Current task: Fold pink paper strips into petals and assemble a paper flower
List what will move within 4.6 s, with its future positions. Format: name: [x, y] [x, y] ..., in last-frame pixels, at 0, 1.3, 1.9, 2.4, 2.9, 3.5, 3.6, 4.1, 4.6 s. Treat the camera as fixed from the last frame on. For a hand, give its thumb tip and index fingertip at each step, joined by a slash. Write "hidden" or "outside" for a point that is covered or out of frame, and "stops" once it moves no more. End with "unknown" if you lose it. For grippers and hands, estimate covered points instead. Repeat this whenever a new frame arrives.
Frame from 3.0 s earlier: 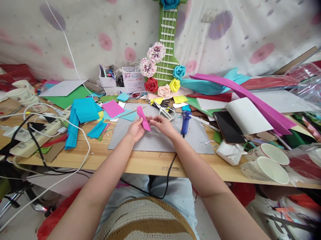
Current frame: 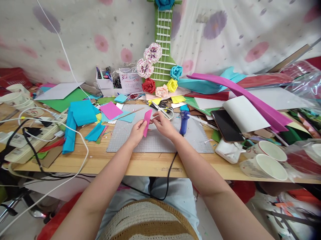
right hand: [154, 120]/[152, 117] [151, 121]/[150, 116] [152, 121]/[149, 121] [150, 122]/[151, 123] [149, 123]/[149, 124] [151, 121]/[151, 122] stops

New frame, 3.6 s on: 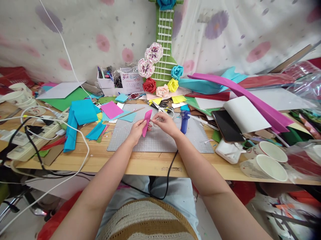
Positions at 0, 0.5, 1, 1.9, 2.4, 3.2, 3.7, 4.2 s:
left hand: [149, 119]/[150, 122] [152, 121]/[152, 125] [150, 121]/[152, 121] [151, 123]/[153, 124] [151, 125]/[153, 129] [146, 120]/[150, 124] stops

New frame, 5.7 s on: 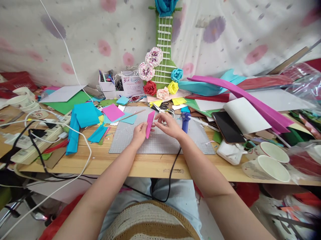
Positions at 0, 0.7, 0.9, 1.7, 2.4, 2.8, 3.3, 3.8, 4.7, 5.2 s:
folded pink paper strip: [149, 124] [148, 123] [147, 122] [148, 123] [150, 123] [150, 122] [151, 120] [151, 119] [146, 118] [146, 119]
left hand: [148, 122]/[152, 124] [146, 120]/[148, 121] [145, 119]/[148, 121] [147, 120]/[148, 127] [149, 121]/[150, 126] [151, 122]/[148, 116] [150, 123]/[150, 121] [147, 121]/[148, 123] [143, 119]/[144, 122] [144, 119]/[145, 121]
right hand: [154, 123]/[155, 121] [154, 123]/[155, 122] [154, 123]/[153, 121] [154, 122]/[152, 125] [152, 122]/[152, 125] [152, 122]/[151, 124] [150, 123]/[151, 124] [148, 126]/[150, 125] [150, 123]/[152, 117] [152, 121]/[153, 119]

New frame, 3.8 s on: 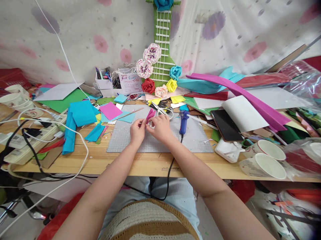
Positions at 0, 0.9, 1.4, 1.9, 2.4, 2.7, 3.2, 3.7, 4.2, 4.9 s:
folded pink paper strip: [149, 117] [145, 116] [144, 118] [143, 120] [142, 121] [142, 121] [143, 122] stops
right hand: [147, 124]/[148, 124] [148, 121]/[150, 115] [151, 119]/[152, 117] [152, 117]/[153, 117] [151, 118]/[153, 117] [153, 118]/[151, 117] [149, 122]/[146, 122] [151, 121]/[147, 121] [150, 121]/[146, 121] [149, 120]/[150, 120]

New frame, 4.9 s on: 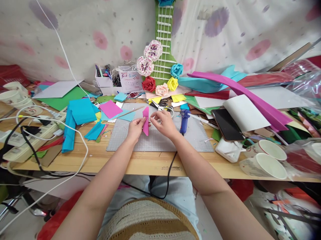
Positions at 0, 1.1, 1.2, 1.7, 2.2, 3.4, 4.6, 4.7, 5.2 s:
folded pink paper strip: [146, 121] [143, 119] [143, 120] [142, 121] [141, 122] [133, 116] [136, 116] stops
white-handled scissors: [162, 109] [162, 109] [162, 109] [162, 109] [162, 109] [159, 114] [154, 126] [154, 126] [157, 125]
small white thread spool: hidden hidden hidden hidden hidden [139, 126] [133, 129] [133, 129] [139, 127]
left hand: [147, 117]/[148, 119] [143, 116]/[146, 119] [142, 115]/[146, 118] [143, 118]/[146, 119] [141, 120]/[144, 121] [135, 119]/[134, 119] [140, 117]/[135, 119] [141, 118]/[136, 119] [144, 118]/[140, 118]
right hand: [150, 119]/[150, 119] [153, 117]/[157, 118] [153, 117]/[157, 118] [152, 118]/[156, 120] [149, 120]/[151, 121] [161, 120]/[164, 117] [154, 134]/[164, 131] [154, 133]/[164, 131] [156, 132]/[166, 130]

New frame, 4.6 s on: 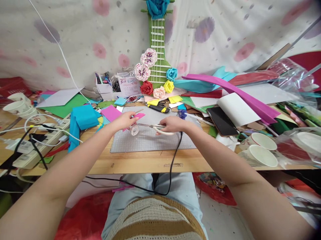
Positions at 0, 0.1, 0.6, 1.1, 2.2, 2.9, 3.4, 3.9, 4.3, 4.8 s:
folded pink paper strip: [136, 118] [137, 118] [139, 119] [140, 119] [138, 120] [138, 121] [130, 118] [134, 117] stops
white-handled scissors: [154, 127] [154, 126] [156, 125] [157, 125] [155, 125] [155, 126] [158, 123] [162, 121] stops
small white thread spool: [134, 131] [135, 130] [140, 128] [143, 128] [138, 132] [133, 133] [131, 127] [140, 125] [147, 123] [148, 122]
left hand: [141, 119]/[136, 121] [142, 120]/[137, 121] [145, 120]/[141, 120] [146, 121]/[141, 122] [142, 127]/[143, 121] [138, 131]/[138, 124] [132, 121]/[129, 117] [138, 120]/[127, 115] [138, 119]/[129, 115] [140, 121]/[133, 118]
right hand: [155, 134]/[163, 131] [155, 133]/[163, 131] [157, 131]/[165, 129] [158, 131]/[166, 128] [155, 131]/[164, 129] [156, 135]/[162, 130] [160, 127]/[165, 123] [142, 126]/[144, 120] [145, 126]/[145, 120] [146, 124]/[146, 120]

